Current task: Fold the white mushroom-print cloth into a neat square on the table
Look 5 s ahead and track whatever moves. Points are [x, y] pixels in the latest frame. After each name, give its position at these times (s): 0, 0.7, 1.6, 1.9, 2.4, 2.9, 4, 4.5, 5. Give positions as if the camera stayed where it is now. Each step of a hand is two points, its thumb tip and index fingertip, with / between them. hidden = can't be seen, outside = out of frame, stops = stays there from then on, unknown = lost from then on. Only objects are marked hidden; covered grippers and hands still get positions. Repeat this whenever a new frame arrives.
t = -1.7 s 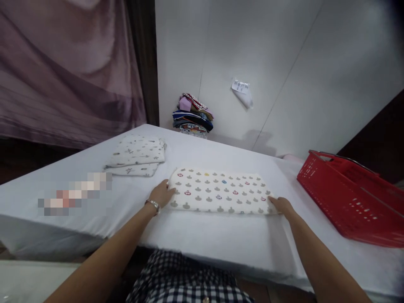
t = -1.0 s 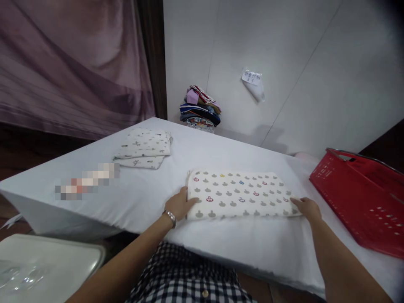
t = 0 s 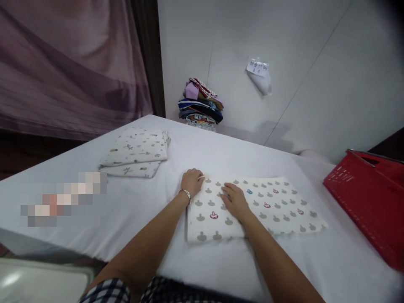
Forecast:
white mushroom-print cloth: [250, 208] [250, 207] [247, 205] [247, 206] [247, 206] [246, 208] [242, 206] [240, 205] [232, 189]
left hand: [203, 177]/[202, 178] [203, 175]/[204, 173] [202, 173]/[200, 176] [201, 174]/[199, 177] [201, 174]/[197, 175] [200, 174]/[196, 177] [201, 174]/[197, 177] [204, 174]/[196, 177] [204, 156]/[196, 153]
right hand: [223, 195]/[221, 189] [223, 196]/[221, 189] [216, 221]/[214, 205] [213, 232]/[213, 210] [219, 232]/[217, 210] [251, 212]/[252, 201] [295, 193]/[299, 193] [292, 194]/[298, 196] [288, 194]/[289, 200]

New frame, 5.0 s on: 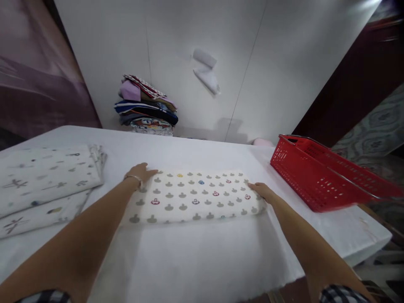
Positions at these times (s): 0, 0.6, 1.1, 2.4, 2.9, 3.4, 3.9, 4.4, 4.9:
white mushroom-print cloth: [197, 196] [203, 197] [226, 213] stops
left hand: [158, 169]/[148, 168] [138, 209]/[127, 207] [178, 249]/[161, 228] [159, 232]/[168, 222] [160, 226]/[160, 228] [165, 224]/[164, 229] [165, 224]/[163, 228] [164, 210]/[162, 211] [161, 213]/[161, 213]
right hand: [247, 183]/[250, 188] [251, 192]/[255, 192] unknown

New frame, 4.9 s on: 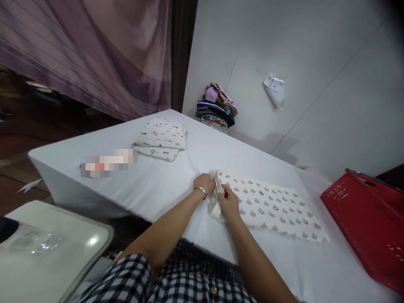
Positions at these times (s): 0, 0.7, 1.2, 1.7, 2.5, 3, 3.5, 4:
left hand: [212, 181]/[210, 182] [212, 178]/[209, 178] [211, 176]/[209, 178] [212, 193]/[210, 197] [216, 204]/[209, 218] [212, 208]/[210, 218] [214, 204]/[211, 206] [212, 205]/[213, 206]
right hand: [221, 194]/[219, 185] [219, 194]/[217, 186] [219, 194]/[218, 186] [216, 193]/[216, 186] [223, 203]/[224, 194] [225, 202]/[225, 195] [215, 198]/[215, 202] [215, 196]/[216, 202]

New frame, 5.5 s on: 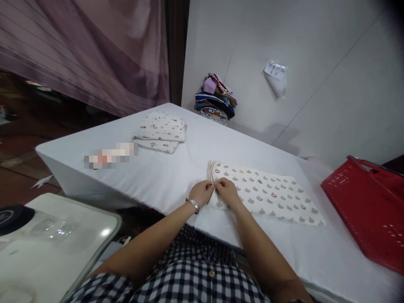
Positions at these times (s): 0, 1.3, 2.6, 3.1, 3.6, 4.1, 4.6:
left hand: [213, 185]/[213, 188] [211, 182]/[208, 189] [216, 197]/[210, 202] [217, 200]/[209, 203] [216, 204]/[208, 209] [215, 210]/[215, 215] [213, 199]/[211, 203]
right hand: [216, 183]/[216, 187] [240, 196]/[239, 189] [217, 202]/[215, 197] [220, 204]/[218, 196] [220, 202]/[218, 199] [217, 197]/[218, 203] [218, 197]/[220, 204]

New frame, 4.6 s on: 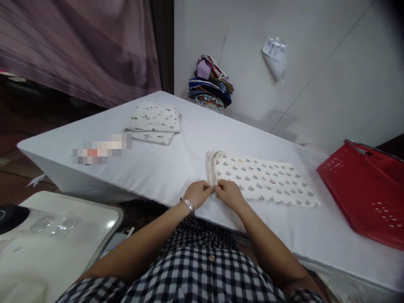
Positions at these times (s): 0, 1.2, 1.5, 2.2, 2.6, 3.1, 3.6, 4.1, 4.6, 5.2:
white mushroom-print cloth: [260, 179] [260, 180] [260, 180] [260, 180] [258, 178] [255, 179] [258, 179] [252, 179] [248, 180] [248, 180]
left hand: [212, 188]/[210, 193] [213, 192]/[214, 195] [214, 184]/[211, 193] [210, 183]/[209, 190] [212, 180]/[208, 189] [212, 180]/[207, 188] [220, 175]/[217, 173] [225, 164]/[220, 154] [225, 164]/[219, 153] [215, 153]/[205, 149]
right hand: [217, 186]/[219, 193] [211, 184]/[216, 192] [214, 182]/[216, 190] [216, 185]/[214, 187] [222, 184]/[218, 183] [255, 187]/[258, 179] [269, 185]/[271, 179] [268, 184]/[269, 178] [288, 178]/[292, 175] [299, 182]/[304, 188]

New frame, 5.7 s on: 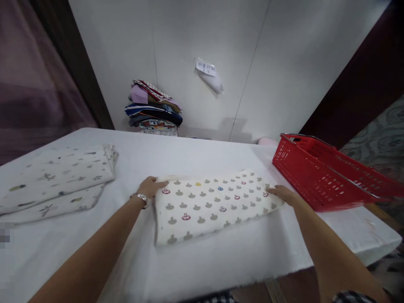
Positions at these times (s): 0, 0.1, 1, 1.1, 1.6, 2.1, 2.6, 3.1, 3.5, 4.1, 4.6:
white mushroom-print cloth: [215, 204] [213, 204] [201, 207] stops

